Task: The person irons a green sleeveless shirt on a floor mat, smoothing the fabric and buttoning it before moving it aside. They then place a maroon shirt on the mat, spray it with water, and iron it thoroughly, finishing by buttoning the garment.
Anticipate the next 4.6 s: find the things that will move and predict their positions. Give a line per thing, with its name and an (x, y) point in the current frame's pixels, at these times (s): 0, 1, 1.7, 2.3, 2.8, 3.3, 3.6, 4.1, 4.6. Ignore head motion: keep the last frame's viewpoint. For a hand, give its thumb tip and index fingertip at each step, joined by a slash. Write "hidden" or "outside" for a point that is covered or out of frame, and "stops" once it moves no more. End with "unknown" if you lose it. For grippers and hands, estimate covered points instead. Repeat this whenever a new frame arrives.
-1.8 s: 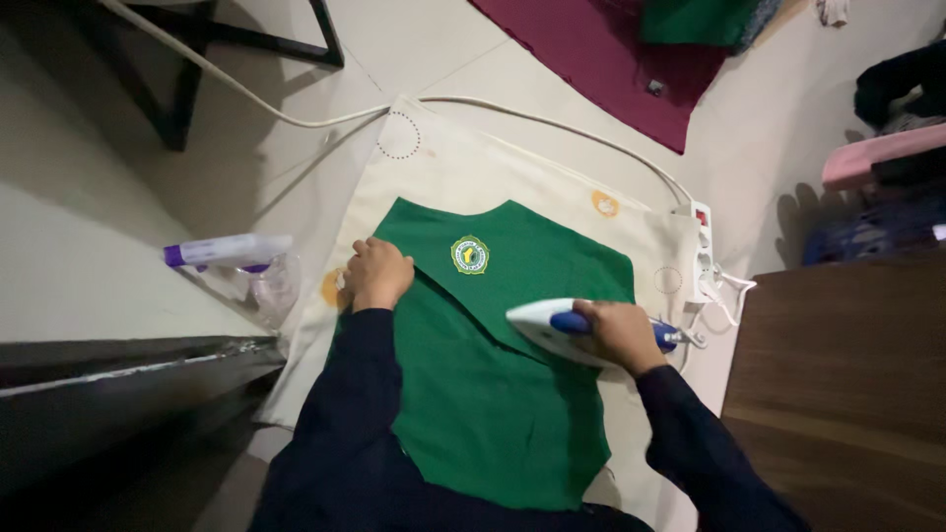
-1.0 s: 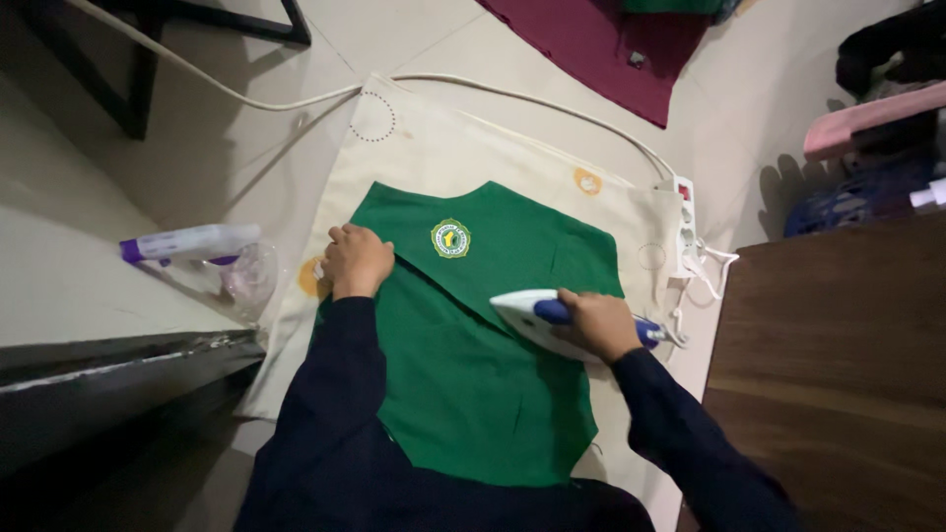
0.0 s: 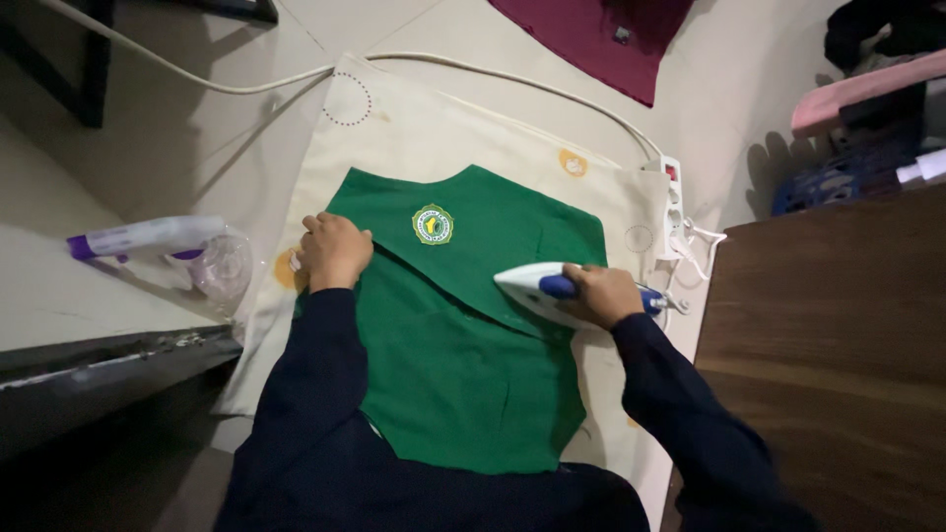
white and blue iron: (571, 296) (572, 236) (603, 260) (562, 302) (607, 314) (511, 285) (597, 303) (537, 251) (546, 209)
right hand: (559, 304)/(568, 276) (561, 228)/(585, 207) (594, 247)/(624, 236) (551, 320)/(552, 288) (591, 328)/(598, 294) (493, 292)/(501, 268) (584, 313)/(593, 282) (517, 255)/(537, 228) (528, 202)/(546, 178)

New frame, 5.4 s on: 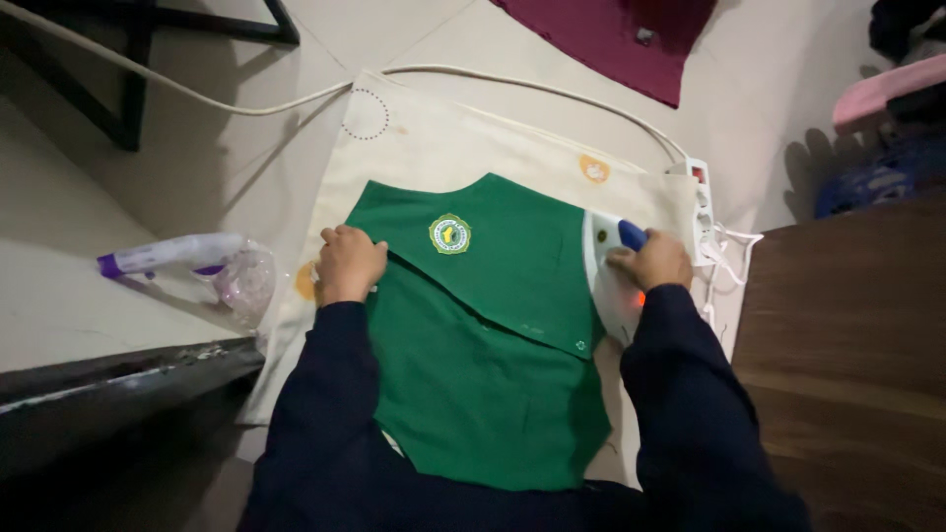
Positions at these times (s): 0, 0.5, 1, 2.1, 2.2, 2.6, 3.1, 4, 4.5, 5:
green sleeveless shirt: (476, 322) (476, 322) (473, 323) (487, 400) (491, 404) (514, 448) outside (510, 425) (454, 414) (403, 434)
white and blue iron: (624, 269) (638, 278) (657, 335) (669, 381) (669, 381) (669, 381) (669, 381) (669, 381) (660, 379) (378, 298)
left hand: (384, 244)/(341, 236) (383, 245)/(341, 236) (342, 317)/(307, 283) (283, 335)/(320, 321) (282, 339)/(317, 314) (298, 335)/(314, 314) (263, 408)/(289, 385) (333, 262)/(327, 265) (307, 328)/(289, 315) (298, 319)/(269, 293)
right hand: (611, 255)/(639, 245) (632, 260)/(663, 252) (654, 321)/(693, 311) (534, 453)/(540, 442) (550, 457)/(554, 445) (609, 488)/(618, 480) outside (640, 299)/(671, 275) (649, 362)/(677, 322) (355, 293)/(362, 270)

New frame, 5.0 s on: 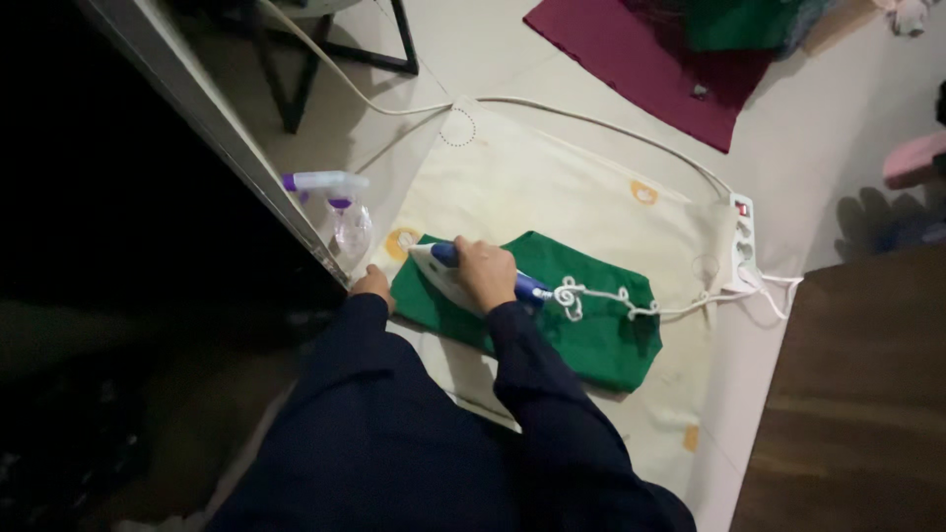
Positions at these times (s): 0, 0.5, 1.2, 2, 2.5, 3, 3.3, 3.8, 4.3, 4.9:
green sleeveless shirt: (535, 318) (535, 318) (535, 318) (542, 299) (555, 306) (651, 8) (580, 232) (519, 292) stops
white and blue iron: (470, 278) (561, 299) (632, 281) (647, 288) (719, 376) (728, 390) (731, 391) (656, 360) (514, 241) (523, 245)
left hand: (391, 298)/(372, 273) (460, 261)/(452, 233) (493, 318)/(489, 253) (434, 263)/(419, 241) (459, 220)/(445, 206) (736, 42)/(736, 25) (630, 350)/(631, 351) (558, 491)/(547, 428) (552, 490)/(543, 432) (560, 477)/(554, 417)
right hand: (453, 271)/(461, 254) (541, 298)/(554, 274) (611, 281)/(625, 259) (628, 285)/(646, 262) (706, 355)/(739, 358) (721, 371)/(747, 373) (723, 371)/(749, 374) (641, 340)/(673, 334) (494, 221)/(513, 210) (508, 231)/(526, 219)

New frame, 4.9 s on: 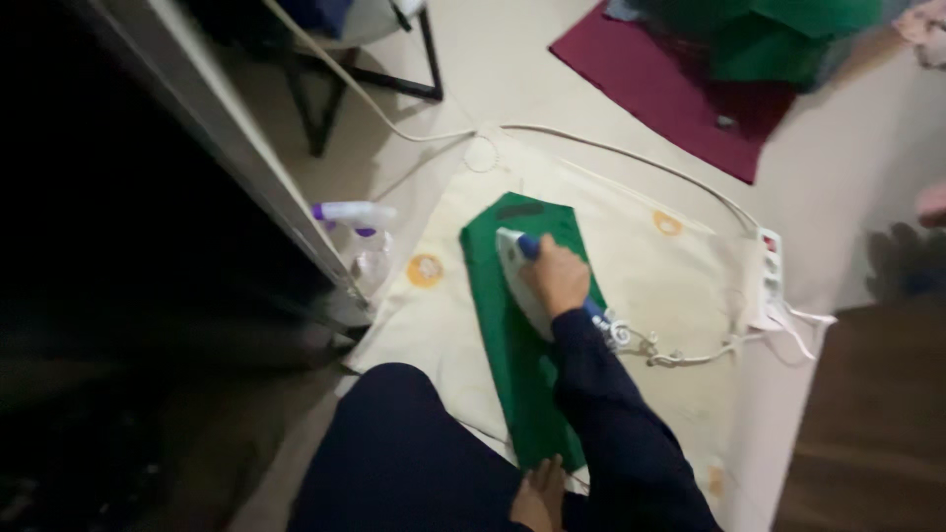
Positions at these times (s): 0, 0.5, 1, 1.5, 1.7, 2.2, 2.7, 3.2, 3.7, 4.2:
green sleeveless shirt: (525, 347) (525, 347) (525, 347) (525, 347) (525, 347) (543, 335) (537, 362) (532, 374) (524, 380) (564, 346)
white and blue iron: (541, 281) (585, 290) (600, 282) (602, 288) (641, 328) (739, 372) (784, 408) (813, 416) (801, 410) (801, 410)
left hand: (572, 525)/(567, 459) (575, 472)/(574, 437) (581, 455)/(580, 427) (571, 494)/(568, 472) (573, 474)/(597, 451) (571, 448)/(578, 433) (464, 459)/(440, 457) (436, 480)/(412, 479) (455, 472)/(437, 442) (517, 406)/(487, 357)
right hand: (525, 264)/(545, 254) (575, 271)/(602, 264) (590, 266)/(616, 254) (596, 270)/(620, 258) (630, 307)/(657, 300) (744, 367)/(761, 374) (780, 419)/(824, 437) (784, 425)/(833, 444) (643, 407)/(676, 369) (528, 401)/(513, 378)

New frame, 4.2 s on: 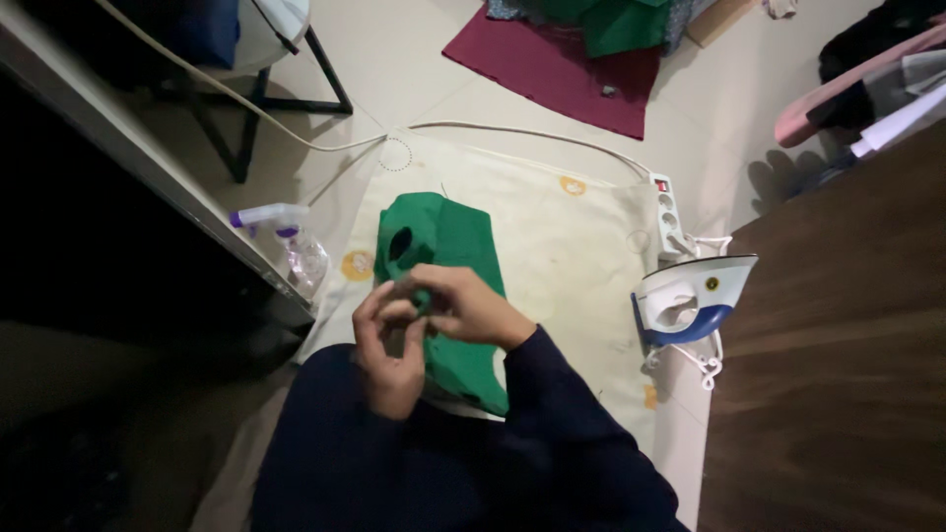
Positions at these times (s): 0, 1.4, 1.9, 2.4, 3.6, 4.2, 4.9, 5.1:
green sleeveless shirt: (443, 259) (632, 250) (581, 272) (509, 281) (509, 272) (508, 271) (506, 279) (502, 281)
left hand: (423, 320)/(388, 283) (497, 205)/(491, 182) (506, 157)/(495, 140) (491, 283)/(500, 280) (508, 281)/(508, 281) (507, 276)/(505, 276) (506, 275)/(502, 275) (479, 259)/(477, 261)
right hand: (430, 313)/(410, 294) (885, 233)/(918, 239) (774, 221)/(796, 221) (521, 283)/(536, 286) (518, 279)/(525, 281) (515, 277)/(518, 278) (513, 284)/(513, 288) (543, 296)/(543, 298)

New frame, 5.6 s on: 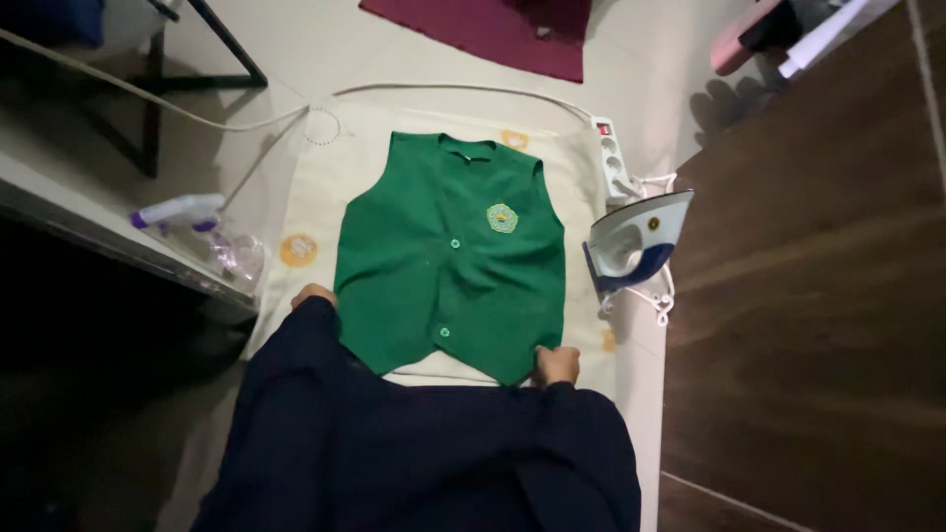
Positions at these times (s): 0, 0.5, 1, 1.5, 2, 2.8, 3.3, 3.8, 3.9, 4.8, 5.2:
green sleeveless shirt: (452, 254) (452, 250) (449, 247) (449, 253) (446, 252) (450, 255) (450, 256) (450, 256) (445, 252) (462, 245) (536, 231)
left hand: (329, 290)/(319, 292) (403, 285)/(421, 278) (443, 287)/(444, 280) (440, 292)/(439, 288) (434, 290)/(434, 289) (442, 295)/(441, 289) (442, 290)/(435, 294) (406, 265)/(400, 270) (336, 266)/(335, 261) (352, 251)/(353, 258) (294, 123)/(303, 140)
right hand: (537, 343)/(561, 347) (433, 301)/(459, 278) (450, 291)/(459, 290) (448, 289)/(456, 286) (449, 293)/(459, 290) (453, 292)/(452, 295) (449, 293)/(454, 296) (486, 290)/(483, 295) (548, 301)/(552, 310) (588, 295)/(598, 301) (816, 210)/(804, 213)

